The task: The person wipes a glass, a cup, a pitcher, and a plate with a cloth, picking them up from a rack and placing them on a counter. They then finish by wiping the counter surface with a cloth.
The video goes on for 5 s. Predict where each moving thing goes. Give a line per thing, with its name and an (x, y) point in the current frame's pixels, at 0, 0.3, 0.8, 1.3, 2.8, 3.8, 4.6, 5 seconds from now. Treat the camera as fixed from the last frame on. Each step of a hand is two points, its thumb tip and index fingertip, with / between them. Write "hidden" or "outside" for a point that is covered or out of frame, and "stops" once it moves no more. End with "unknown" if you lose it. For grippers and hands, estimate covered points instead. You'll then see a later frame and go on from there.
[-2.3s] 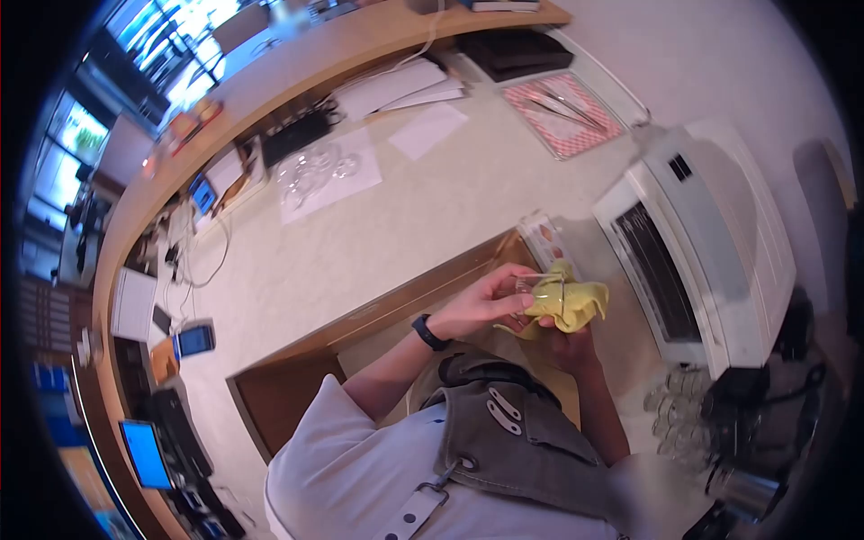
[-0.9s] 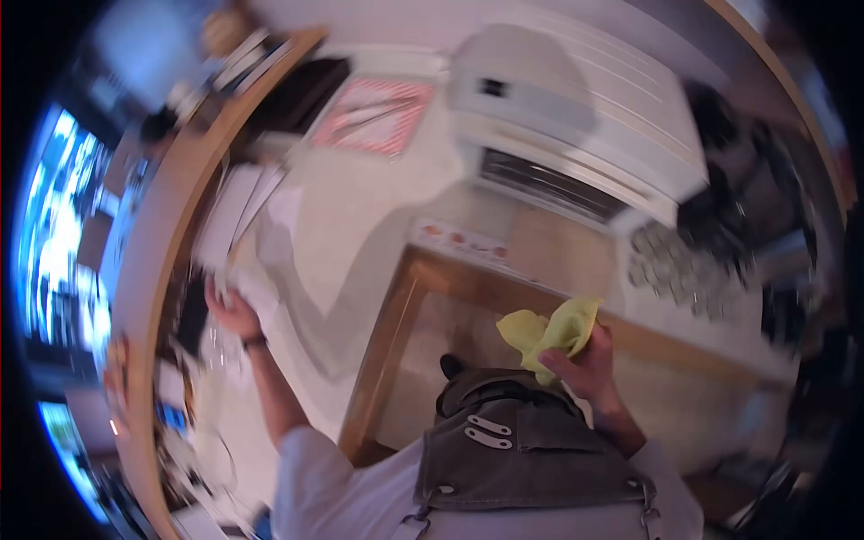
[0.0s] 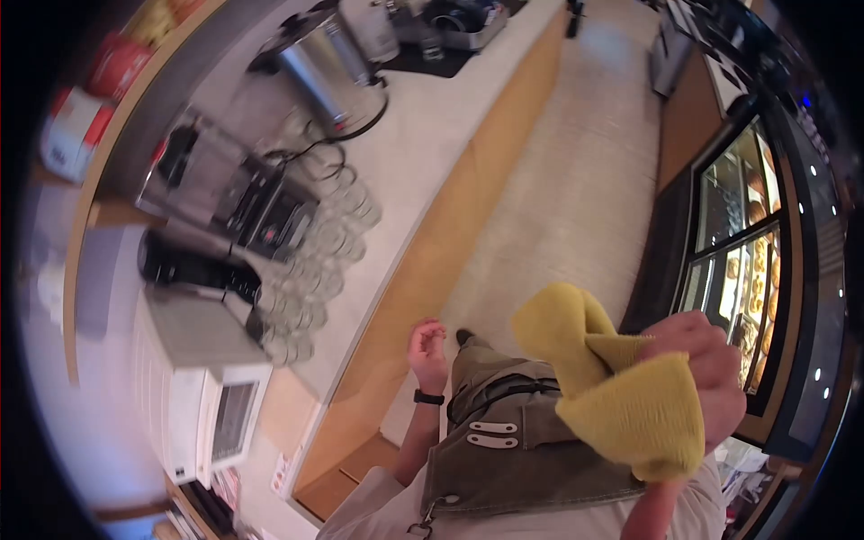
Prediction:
yellow cloth: (614, 385) (646, 145) (597, 57) (584, 22) outside outside (573, 1) (615, 53)
black cup with white interior: hidden hidden hidden hidden outside outside outside (590, 45)
left hand: (437, 331)/(438, 327) (507, 221)/(508, 213) (574, 48)/(570, 50) outside outside outside (562, 12)/(551, 9) (596, 44)/(589, 50)
right hand: (620, 490)/(638, 414) (662, 196)/(653, 155) (624, 63)/(617, 65) (581, 12)/(573, 18) outside outside outside (602, 47)/(592, 41)

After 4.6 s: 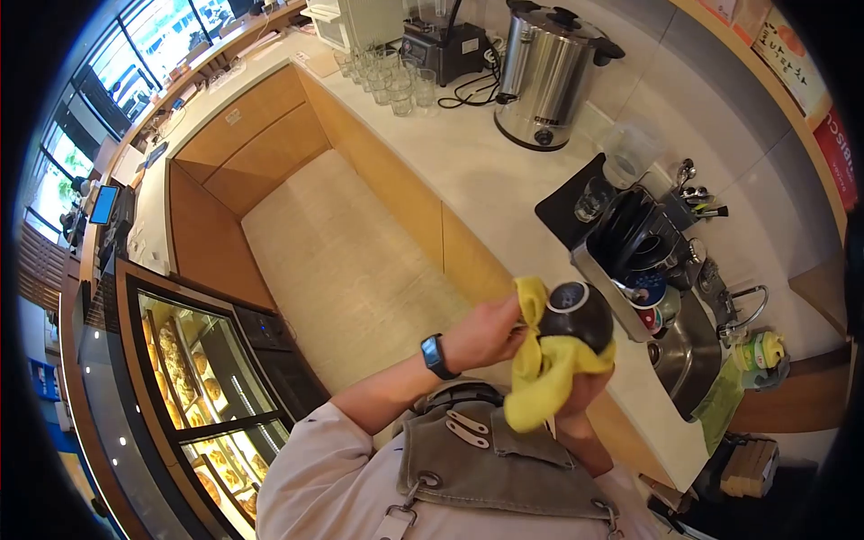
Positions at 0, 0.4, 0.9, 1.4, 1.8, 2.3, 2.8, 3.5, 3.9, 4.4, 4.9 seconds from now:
yellow cloth: (543, 367) (346, 306) (362, 157) (416, 108) (367, 94) (371, 83) (372, 90) (381, 87) (382, 86) (373, 72) (360, 124)
black cup with white interior: (576, 317) (384, 281) (365, 185) (401, 118) (355, 106) (357, 91) (386, 91) (410, 82) (404, 87) (381, 81) (388, 95)
left hand: (523, 331)/(527, 303) (379, 291)/(371, 266) (338, 138)/(357, 138) (389, 109)/(400, 104) (368, 88)/(378, 90) (377, 68)/(388, 78) (381, 79)/(392, 82) (380, 80)/(392, 89) (383, 93)/(390, 82) (377, 61)/(384, 70) (393, 95)/(406, 96)
right hand: (557, 356)/(575, 328) (391, 322)/(385, 286) (387, 213)/(377, 183) (405, 143)/(403, 119) (349, 126)/(359, 112) (344, 109)/(361, 99) (371, 98)/(381, 90) (376, 99)/(390, 90) (378, 93)/(390, 90) (360, 98)/(370, 94) (373, 88)/(384, 88)

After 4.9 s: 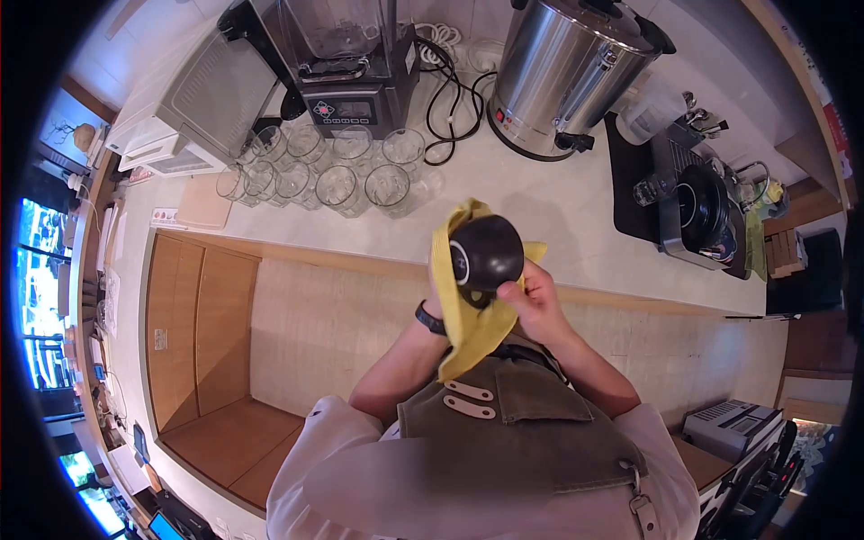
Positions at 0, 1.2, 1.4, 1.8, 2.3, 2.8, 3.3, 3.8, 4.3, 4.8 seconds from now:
yellow cloth: (466, 317) (435, 305) (390, 322) (405, 394) (435, 364) (539, 294) (542, 251) (535, 263) (600, 250) (588, 302)
black cup with white interior: (486, 256) (459, 287) (425, 312) (354, 349) (404, 341) (498, 270) (526, 266) (514, 279) (453, 200) (450, 174)
left hand: (458, 236)/(482, 226) (427, 248)/(445, 241) (382, 257)/(406, 262) (324, 386)/(329, 355) (371, 364)/(391, 336) (515, 315)/(467, 281) (542, 292)/(508, 244) (498, 287)/(506, 262) (479, 211)/(434, 189) (474, 194)/(430, 175)
right hand: (498, 284)/(487, 259) (463, 324)/(455, 301) (441, 339)/(425, 310) (367, 380)/(362, 356) (431, 366)/(423, 355) (534, 293)/(515, 281) (555, 303)/(549, 280) (550, 288)/(547, 273) (623, 246)/(623, 236) (626, 310)/(625, 309)

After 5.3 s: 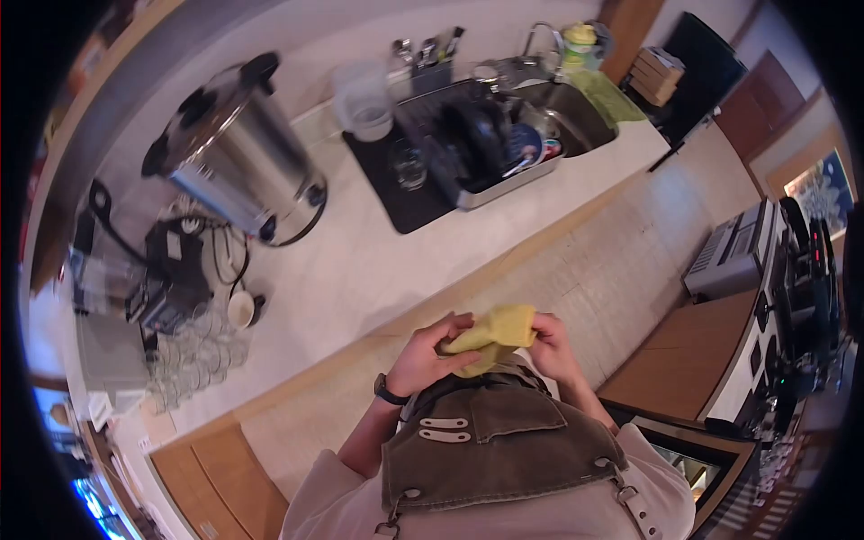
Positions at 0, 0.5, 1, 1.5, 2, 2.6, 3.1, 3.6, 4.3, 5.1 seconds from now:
yellow cloth: (493, 335) (642, 286) (630, 179) (626, 152) (632, 121) (645, 110) (648, 117) (666, 240) (534, 460) (254, 410)
gray-green cup: hidden (536, 127) (536, 127) (542, 132) (546, 133) (614, 64) (628, 98) (644, 242) (504, 504) (266, 428)
left hand: (476, 355)/(461, 338) (645, 259)/(637, 244) (560, 100)/(537, 93) (557, 123)/(529, 109) (558, 129)/(531, 107) (620, 80)/(608, 53) (618, 152)/(601, 149) (660, 282)/(652, 291) outside/(491, 522) (241, 463)/(231, 436)
right hand: (516, 334)/(505, 327) (626, 284)/(611, 273) (621, 184)/(620, 156) (629, 155)/(635, 129) (631, 126)/(625, 104) (636, 115)/(632, 98) (639, 128)/(625, 114) (659, 260)/(633, 243) (547, 472)/(520, 493) (304, 442)/(271, 435)

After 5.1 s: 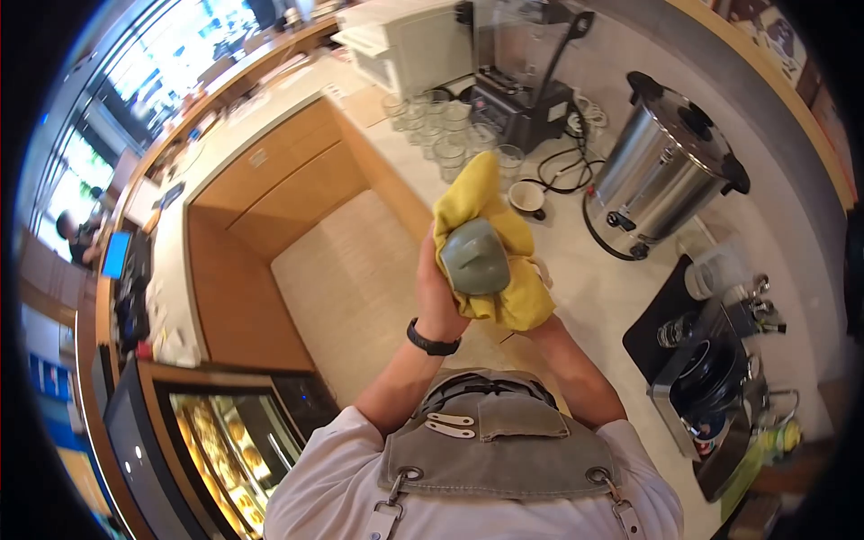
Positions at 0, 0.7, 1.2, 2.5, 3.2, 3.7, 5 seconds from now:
yellow cloth: (502, 250) (468, 234) (483, 242) (497, 275) (516, 260) (509, 275) (529, 351)
gray-green cup: (475, 259) (450, 216) (476, 220) (512, 248) (490, 242) (487, 257) (498, 210)
left hand: (432, 231)/(464, 222) (432, 175)/(455, 181) (465, 176)/(485, 183) (493, 254)/(496, 247) (501, 200)/(519, 219) (476, 238)/(491, 256) (504, 233)/(484, 197)
right hand: (472, 303)/(474, 268) (441, 244)/(450, 218) (456, 256)/(468, 235) (483, 251)/(497, 248) (484, 265)/(495, 255) (485, 289)/(493, 274) (538, 358)/(546, 359)

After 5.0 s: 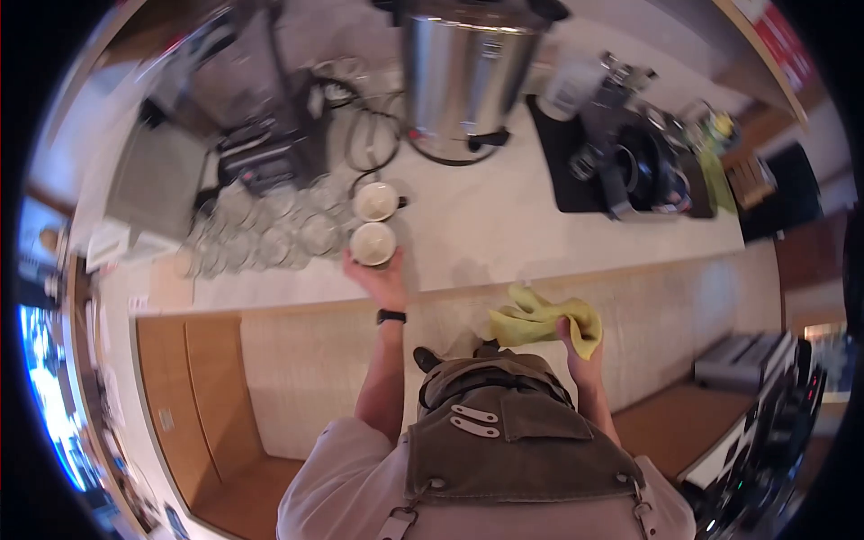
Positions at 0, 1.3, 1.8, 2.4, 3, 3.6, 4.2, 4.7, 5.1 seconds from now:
yellow cloth: (547, 321) (746, 286) (746, 227) (752, 213) (750, 218) (705, 170) (694, 173) (759, 183) (766, 189)
gray-green cup: (373, 244) (393, 238) stops
clear drinking glass: hidden (667, 152) (667, 152) (662, 142) (663, 132) (661, 127) (671, 113) (724, 118) (766, 185)
left hand: (398, 253)/(350, 248) (731, 224)/(730, 215) (677, 159)/(663, 138) (667, 155)/(657, 136) (671, 146)/(657, 129) (669, 141)/(655, 124) (672, 121)/(662, 103) (725, 128)/(717, 104) (771, 192)/(760, 172)
right hand: (559, 319)/(561, 311) (759, 291)/(751, 276) (759, 229)/(748, 217) (761, 210)/(752, 200) (762, 214)/(751, 204) (711, 173)/(698, 165) (697, 173)/(685, 158) (764, 183)/(758, 169) (764, 188)/(766, 183)

